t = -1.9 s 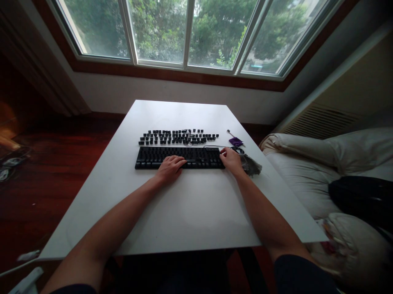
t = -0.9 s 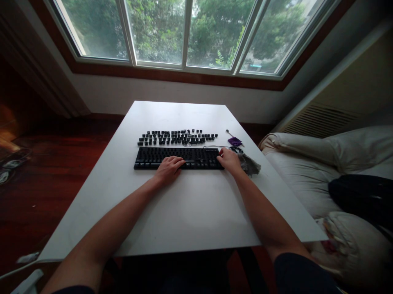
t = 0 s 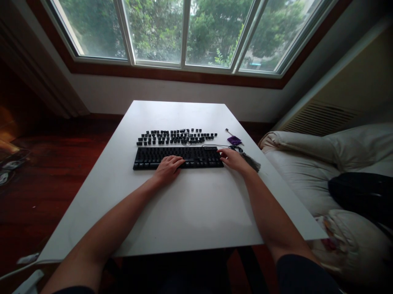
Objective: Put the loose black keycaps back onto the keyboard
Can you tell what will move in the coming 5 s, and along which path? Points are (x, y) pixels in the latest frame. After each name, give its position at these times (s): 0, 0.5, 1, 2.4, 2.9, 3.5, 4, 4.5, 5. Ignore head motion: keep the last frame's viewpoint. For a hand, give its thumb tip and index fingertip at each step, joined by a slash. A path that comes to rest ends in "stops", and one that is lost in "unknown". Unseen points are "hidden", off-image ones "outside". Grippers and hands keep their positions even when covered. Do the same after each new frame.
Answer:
right hand: (222, 158)/(217, 153) (223, 159)/(217, 153) (222, 157)/(216, 152) (222, 158)/(217, 153) (218, 154)/(218, 151) (218, 152)/(218, 151) (208, 143)/(207, 141) stops

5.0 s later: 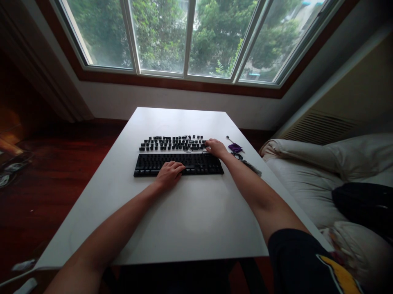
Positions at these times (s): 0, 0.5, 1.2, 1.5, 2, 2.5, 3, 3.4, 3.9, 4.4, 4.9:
black keycap: (206, 146) (208, 154) (217, 160) (217, 160) (217, 161) hidden hidden hidden hidden hidden hidden
black keycap: hidden hidden hidden hidden hidden hidden hidden (202, 147) (202, 147) (214, 156) (212, 159)
right hand: (208, 148)/(206, 146) (211, 156)/(209, 153) (219, 163)/(217, 161) (219, 164)/(217, 162) (219, 165)/(216, 163) (215, 171)/(214, 160) (216, 170)/(213, 162) (207, 150)/(206, 148) (203, 149)/(202, 148) (215, 157)/(213, 156) (213, 164)/(212, 164)

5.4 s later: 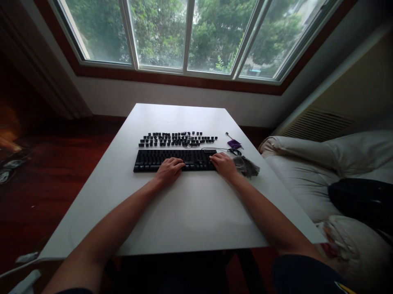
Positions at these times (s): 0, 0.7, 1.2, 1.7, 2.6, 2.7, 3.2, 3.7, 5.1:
black keycap: hidden hidden hidden (201, 142) (208, 152) (209, 152) (209, 154) (208, 155) hidden
left hand: (181, 171)/(186, 167) (185, 162)/(188, 162) (198, 147)/(200, 146) (200, 145)/(202, 145) (206, 152)/(209, 154) (208, 153)/(209, 154) (210, 155)/(208, 157) (210, 155)/(209, 154) (210, 161)/(212, 159)
right hand: (212, 161)/(210, 160) (209, 168)/(209, 157) (208, 166)/(208, 155) (210, 166)/(209, 156) (212, 167)/(209, 156) stops

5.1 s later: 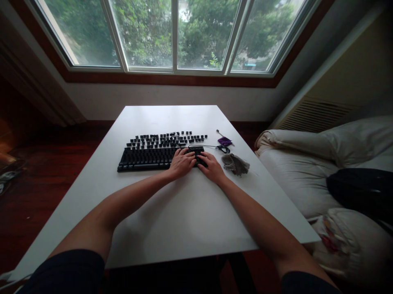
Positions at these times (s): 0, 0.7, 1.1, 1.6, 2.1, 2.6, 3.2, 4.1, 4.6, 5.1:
black keycap: hidden (181, 141) (183, 142) (186, 153) (180, 149) (176, 147) (172, 152) (175, 154) hidden hidden
left hand: (196, 160)/(198, 158) (182, 144)/(182, 143) (184, 144)/(184, 142) (184, 155)/(185, 154) (180, 151)/(181, 149) (174, 149)/(176, 147) (171, 154)/(173, 153) (173, 158)/(176, 157) (181, 167)/(180, 155) (180, 170)/(179, 156)

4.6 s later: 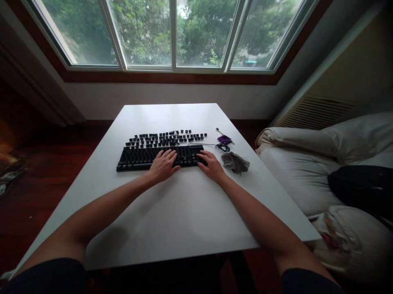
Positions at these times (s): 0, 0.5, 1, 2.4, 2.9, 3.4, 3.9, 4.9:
black keycap: hidden hidden hidden (172, 146) (166, 152) (164, 152) (165, 154) (168, 152)
left hand: (180, 166)/(179, 154) (179, 170)/(178, 155) (170, 150)/(171, 148) (162, 146)/(163, 144) (159, 154)/(161, 152) stops
right hand: (199, 163)/(197, 155) (199, 163)/(196, 155) (188, 154)/(185, 150) (173, 148)/(172, 146) (168, 157)/(167, 155) (166, 157)/(165, 156) (167, 157)/(166, 156) (169, 162)/(166, 153)

